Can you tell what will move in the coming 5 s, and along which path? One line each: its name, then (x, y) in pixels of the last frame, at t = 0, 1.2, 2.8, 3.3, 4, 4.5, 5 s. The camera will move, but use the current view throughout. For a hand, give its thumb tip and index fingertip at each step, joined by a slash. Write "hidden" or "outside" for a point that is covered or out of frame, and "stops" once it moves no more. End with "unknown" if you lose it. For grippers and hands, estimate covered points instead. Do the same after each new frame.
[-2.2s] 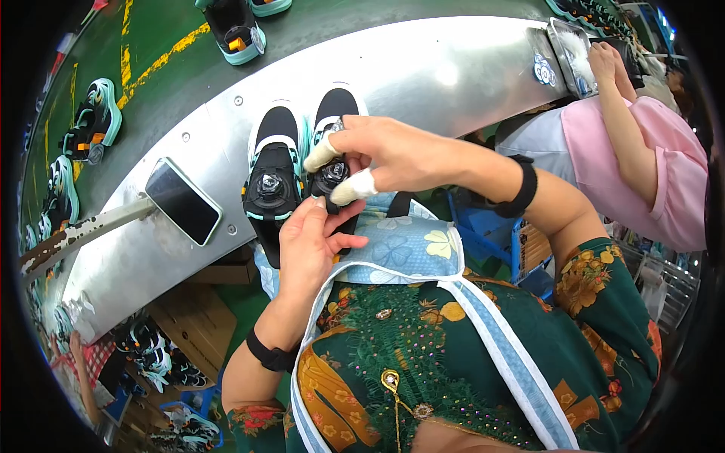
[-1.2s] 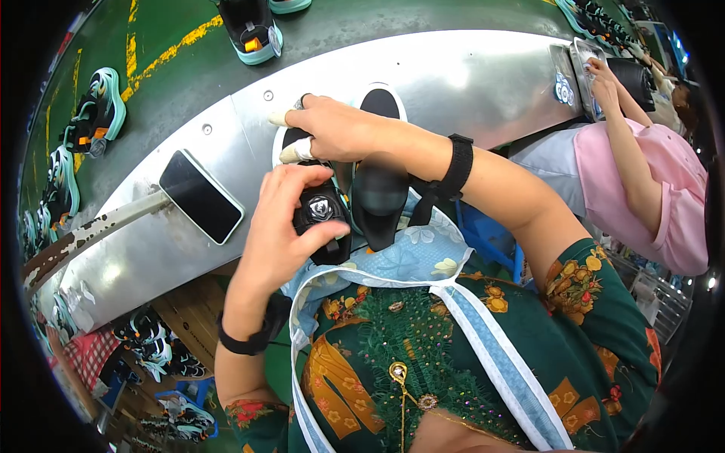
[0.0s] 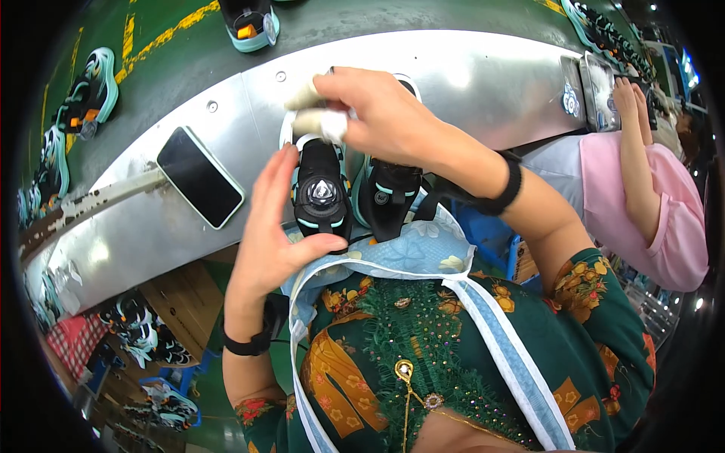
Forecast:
black and mint sneaker with dial: (319, 187) outside stops
black and mint sneaker with dial: (249, 23) (249, 23) (193, 108) (233, 159) (233, 159) (233, 159) (249, 183)
black and mint sneaker with dial: outside outside (229, 8) (345, 181) (351, 174) (352, 175) (344, 212)
left hand: (342, 241)/(299, 152) (310, 246)/(270, 188) (228, 144)/(209, 120) (303, 231)/(293, 208) (310, 194)/(318, 207) (326, 210)/(337, 207) (212, 172)/(222, 170)
right hand: (303, 134)/(303, 111) (412, 110)/(389, 86) (277, 57)/(255, 42) (408, 200)/(379, 169) (372, 190)/(334, 173) (370, 191)/(354, 166) (268, 174)/(225, 165)

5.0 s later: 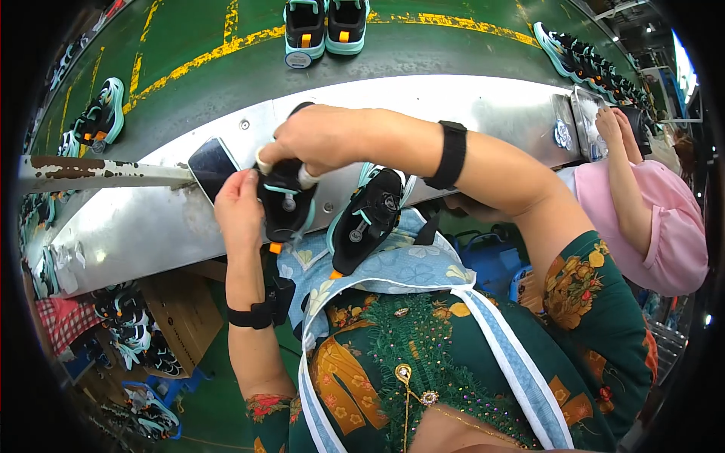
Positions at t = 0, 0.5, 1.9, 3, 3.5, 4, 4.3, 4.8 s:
black and mint sneaker with dial: (288, 183) (299, 169) (345, 171) (358, 173) (353, 164) stops
black and mint sneaker with dial: (367, 215) (367, 215) (404, 174) (403, 175) (397, 171) (403, 175) (401, 178) (398, 178)
left hand: (254, 171)/(261, 171) (301, 195)/(295, 201) (336, 175)/(342, 144) (352, 183)/(357, 156) (389, 192)/(397, 195) (397, 180)/(410, 191) (396, 180)/(411, 193) (391, 184)/(408, 195)
right hand: (307, 178)/(271, 164) (311, 178)/(289, 159) (414, 180)/(411, 156) (411, 182)/(412, 155) (414, 176)/(407, 152) (410, 183)/(404, 168) (425, 185)/(407, 149) (429, 186)/(408, 166)

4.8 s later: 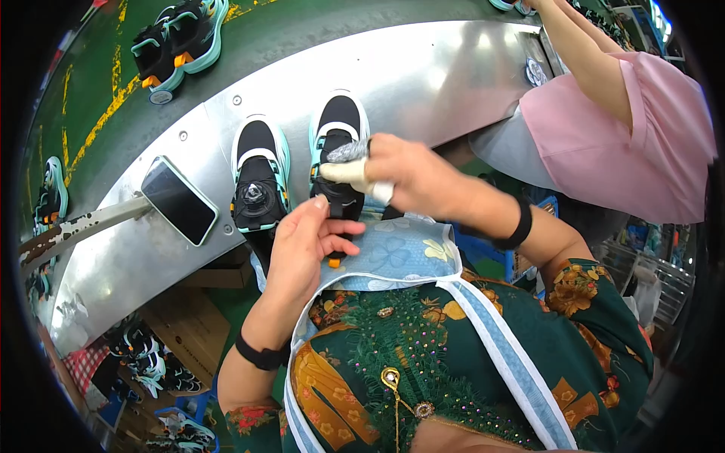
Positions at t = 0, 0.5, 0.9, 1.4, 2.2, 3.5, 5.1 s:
black and mint sneaker with dial: (259, 187) (260, 210) (251, 215) (252, 216) (251, 228) (250, 218) (247, 214)
black and mint sneaker with dial: (339, 172) (330, 185) stops
left hand: (316, 194)/(344, 201) (275, 221)/(269, 186) (275, 254)/(272, 200) (268, 244)/(261, 203) (266, 255)/(250, 230) (279, 241)/(233, 197) (279, 253)/(216, 213)
right hand: (369, 182)/(335, 166) (250, 163)/(235, 134) (246, 167)/(229, 136) (244, 168)/(228, 136) (240, 181)/(222, 148) (262, 241)/(234, 224) (261, 240)/(237, 219)

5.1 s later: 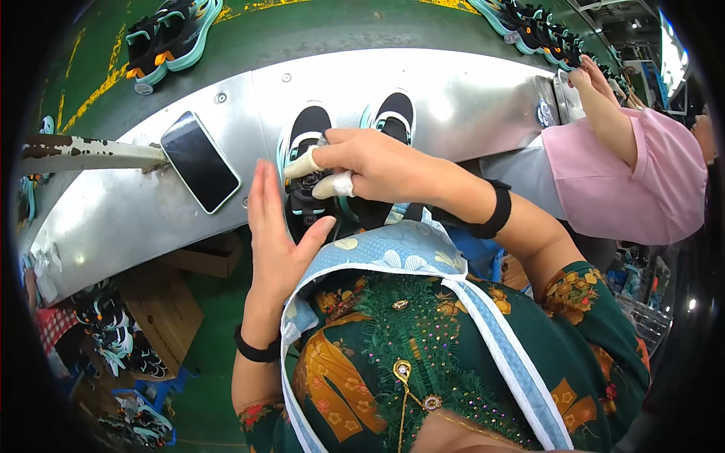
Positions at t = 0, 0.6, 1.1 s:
black and mint sneaker with dial: (306, 170) (311, 159) (351, 177)
black and mint sneaker with dial: (382, 153) (382, 153) (431, 159)
left hand: (324, 219)/(267, 165) (312, 246)/(313, 207) (453, 264)/(428, 233)
right hand: (320, 196)/(297, 171) (411, 79)/(405, 61) (442, 125)/(435, 84)

